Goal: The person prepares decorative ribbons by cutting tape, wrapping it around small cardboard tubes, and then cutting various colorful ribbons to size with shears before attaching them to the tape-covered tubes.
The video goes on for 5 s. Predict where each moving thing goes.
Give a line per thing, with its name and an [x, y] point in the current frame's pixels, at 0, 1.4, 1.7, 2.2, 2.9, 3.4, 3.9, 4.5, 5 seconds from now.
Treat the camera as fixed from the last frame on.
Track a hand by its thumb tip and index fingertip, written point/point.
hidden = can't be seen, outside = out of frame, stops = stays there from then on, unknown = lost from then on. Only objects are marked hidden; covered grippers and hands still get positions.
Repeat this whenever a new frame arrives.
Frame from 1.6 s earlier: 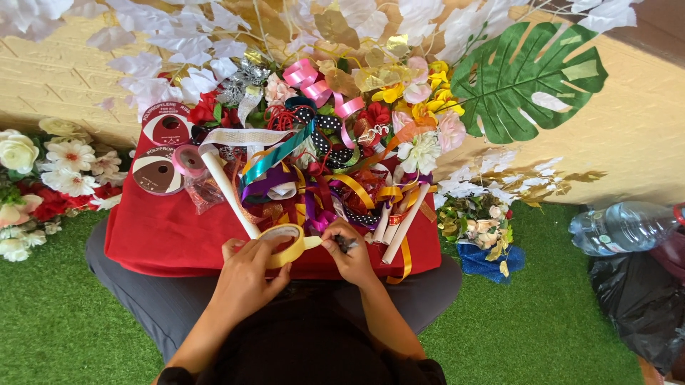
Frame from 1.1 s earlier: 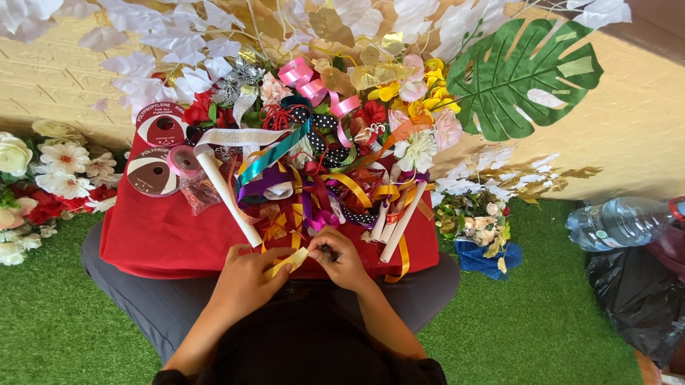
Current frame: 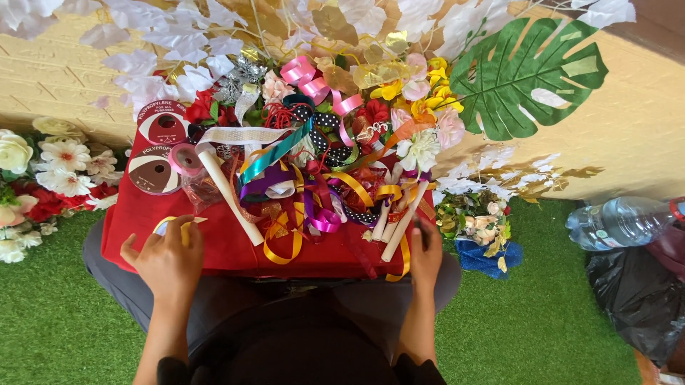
yellow tape roll: [177, 227] [191, 226] [192, 226] [193, 235] stops
white cardboard tube: [229, 197] [229, 197] [229, 197] [229, 197] [231, 200] [224, 196] [225, 200] [325, 235] [317, 219]
dark red ribbon: [356, 248] [356, 248] [356, 248] [356, 248] [356, 248] [364, 243] [377, 216] [429, 220] [523, 234]
left hand: [181, 222]/[189, 226] [218, 222]/[207, 204] [220, 219]/[205, 206] [216, 202]/[203, 191] [227, 181]/[200, 163] [219, 182]/[208, 172] [217, 192]/[231, 176] [322, 222]/[330, 217] [315, 195]/[325, 185]
right hand: [416, 230]/[421, 219] [393, 250]/[425, 230] [389, 251]/[413, 233] [429, 243]/[418, 260] [360, 275]/[369, 263] [377, 263]/[378, 260] [418, 253]/[423, 250] [502, 264]/[504, 265] [621, 282]/[647, 261]

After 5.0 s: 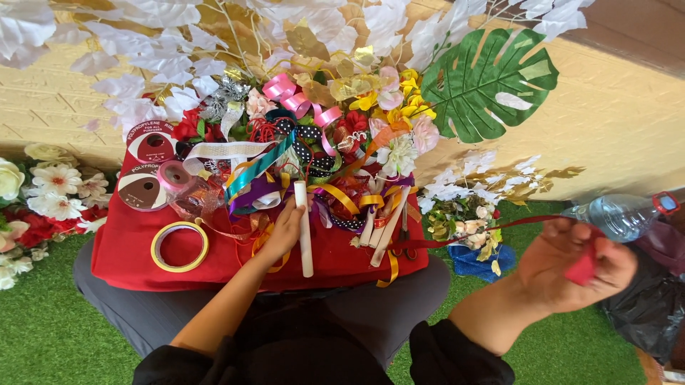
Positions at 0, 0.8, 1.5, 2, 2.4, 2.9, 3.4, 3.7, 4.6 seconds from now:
white cardboard tube: [304, 229] [323, 203] [342, 222] [338, 226] [338, 226] [336, 227] [333, 232] [330, 234] [313, 226]
dark red ribbon: [492, 229] [394, 230] [358, 224] [353, 226] [350, 226] [349, 226] [351, 226] [346, 229] [322, 233]
left hand: [301, 206]/[311, 196] [334, 189]/[342, 175] [342, 221]/[355, 214] [345, 227]/[351, 232] [341, 224]/[350, 234] [343, 226]/[345, 236] [346, 230]/[343, 236] [345, 234]/[343, 234] [321, 227]/[318, 248]
right hand: [583, 268]/[604, 245] [435, 200]/[431, 192] [361, 225]/[369, 212] [356, 232]/[364, 208] [359, 231]/[367, 209] [360, 230]/[364, 208] [358, 227]/[355, 219] [353, 227]/[351, 224] [366, 219]/[362, 211]

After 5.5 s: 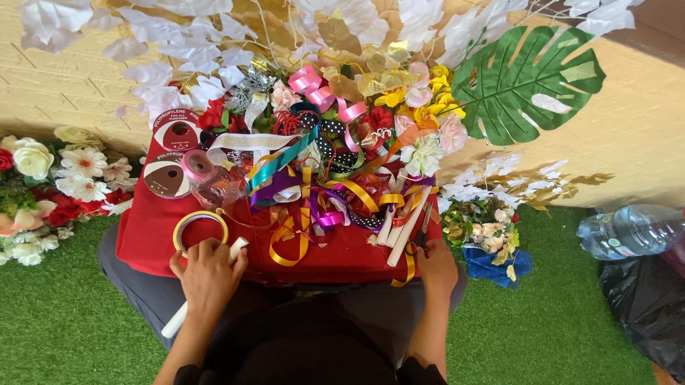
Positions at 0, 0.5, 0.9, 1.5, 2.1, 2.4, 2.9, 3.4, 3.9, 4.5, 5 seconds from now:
yellow tape roll: [200, 233] [192, 233] [170, 239] [228, 220] [280, 220] [280, 220] [283, 225] [309, 223] [321, 233] [328, 244] [327, 244]
scissors: [423, 232] [423, 232] [423, 232] [423, 232] [420, 230] [421, 230] [440, 248] [396, 267] [352, 264] [357, 270] [356, 271]
white cardboard tube: [205, 287] [194, 280] [180, 281] [230, 254] [272, 251] [271, 257] [261, 264] [284, 247] [299, 247] [309, 257] [309, 257]
teal satin ribbon: [281, 159] [281, 159] [277, 169] [311, 189] stops
left hand: [242, 249]/[225, 255] [228, 252]/[212, 252] [215, 255]/[197, 254] [239, 262]/[234, 253] [277, 261]/[272, 250] [278, 271]/[277, 255] [260, 276]/[272, 266] [284, 255]/[286, 261] [305, 248]/[307, 255] [316, 263]/[309, 265] [317, 263]/[308, 266]
right hand: [419, 247]/[429, 247] [298, 243]/[299, 235] [245, 212]/[252, 217] [327, 223]/[327, 218] [408, 238]/[418, 240] [412, 247]/[425, 247] [434, 257]/[438, 256] [382, 287]/[397, 250] [352, 302]/[354, 270] [352, 292]/[348, 269] [356, 293]/[347, 274]

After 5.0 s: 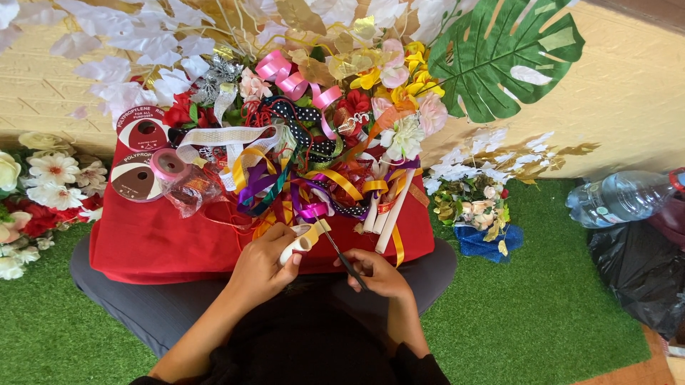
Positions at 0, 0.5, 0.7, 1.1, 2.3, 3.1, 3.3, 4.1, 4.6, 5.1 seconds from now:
yellow tape roll: [307, 236] [306, 234] [306, 234] [304, 231] [305, 210] [326, 208] [326, 209] [320, 228] [310, 236] [311, 247]
scissors: [344, 260] [342, 257] [342, 257] [339, 254] [341, 238] [347, 239] [347, 238] [346, 257] [343, 266] [338, 274]
white cardboard tube: [293, 250] [292, 248] [292, 247] [290, 243] [110, 108] [222, 190] [223, 189] [224, 182] stops
dark red ribbon: hidden hidden hidden hidden [131, 107] [172, 140] [173, 138] [186, 146] stops
left hand: [301, 256]/[293, 259] [300, 255]/[294, 257] [301, 253]/[293, 257] [296, 248]/[293, 250] [35, 71]/[62, 75] [238, 147]/[215, 158] [237, 149]/[212, 164] [322, 233]/[325, 220] [316, 235]/[319, 227] [316, 242]/[315, 235]
right hand: [346, 282]/[336, 264] [347, 281]/[338, 266] [347, 281]/[337, 267] [343, 277]/[335, 266] [341, 262]/[336, 247] [344, 264]/[340, 244] [344, 265]/[341, 244] [349, 288]/[341, 269] [342, 298]/[341, 264] [343, 316]/[326, 294]

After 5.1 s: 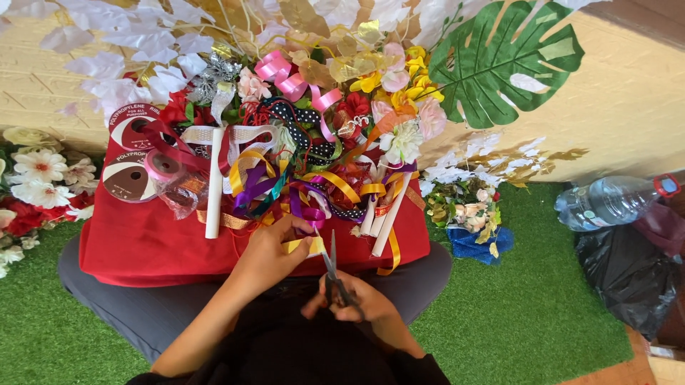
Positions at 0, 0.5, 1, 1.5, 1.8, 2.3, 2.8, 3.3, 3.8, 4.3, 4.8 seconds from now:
yellow tape roll: [305, 247] [303, 242] [303, 242] [304, 241] [300, 233] [298, 249] [303, 244] [304, 242] [307, 250] [310, 251] [310, 255]
left hand: [310, 242]/[309, 234] [300, 228]/[303, 220] [295, 227]/[303, 216] [290, 227]/[301, 216] [290, 227]/[298, 219] [279, 224]/[286, 208] [296, 226]/[297, 215] [310, 236]/[309, 233] [318, 246]/[313, 249] [318, 249]/[312, 249] [324, 248]/[324, 240]
right hand: [338, 317]/[320, 294] [349, 299]/[312, 301] [314, 319]/[323, 286] [346, 308]/[325, 296] [314, 297]/[324, 279] [341, 311]/[327, 308] [317, 312]/[334, 278] [309, 309]/[321, 275] [321, 307]/[328, 272] [375, 293]/[340, 299] [358, 308]/[345, 300]

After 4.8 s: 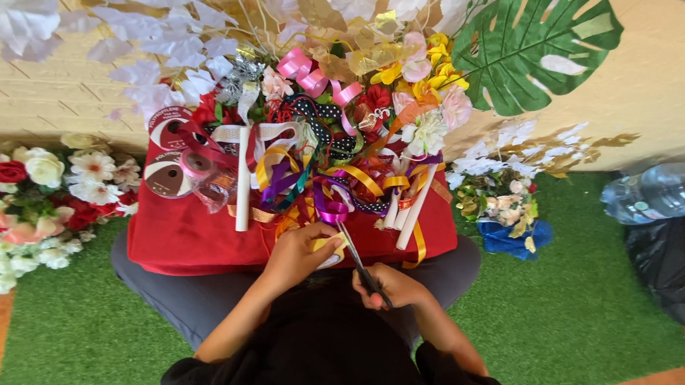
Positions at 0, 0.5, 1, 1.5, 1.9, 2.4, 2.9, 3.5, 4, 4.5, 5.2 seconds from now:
yellow tape roll: [326, 251] [332, 253] [308, 237] [298, 226] [304, 228] [309, 236] [312, 239] [313, 223] [313, 222] [307, 221] [305, 222]
scissors: [360, 266] [365, 267] [412, 251] [374, 228] [352, 227] hidden hidden hidden hidden hidden hidden
left hand: [340, 244]/[340, 236] [347, 241]/[345, 238] [322, 228]/[323, 221] [302, 208]/[300, 203] [311, 217]/[306, 211] [323, 233]/[325, 225] [325, 238]/[327, 231] [323, 235]/[324, 236] [325, 232]/[328, 232] [322, 232]/[323, 232] [320, 238]/[321, 234]
right hand: [374, 304]/[363, 296] [374, 299]/[374, 296] [414, 279]/[404, 275] [386, 258]/[385, 235] [363, 244]/[362, 218] [337, 230]/[330, 218] [336, 231]/[330, 228] stops

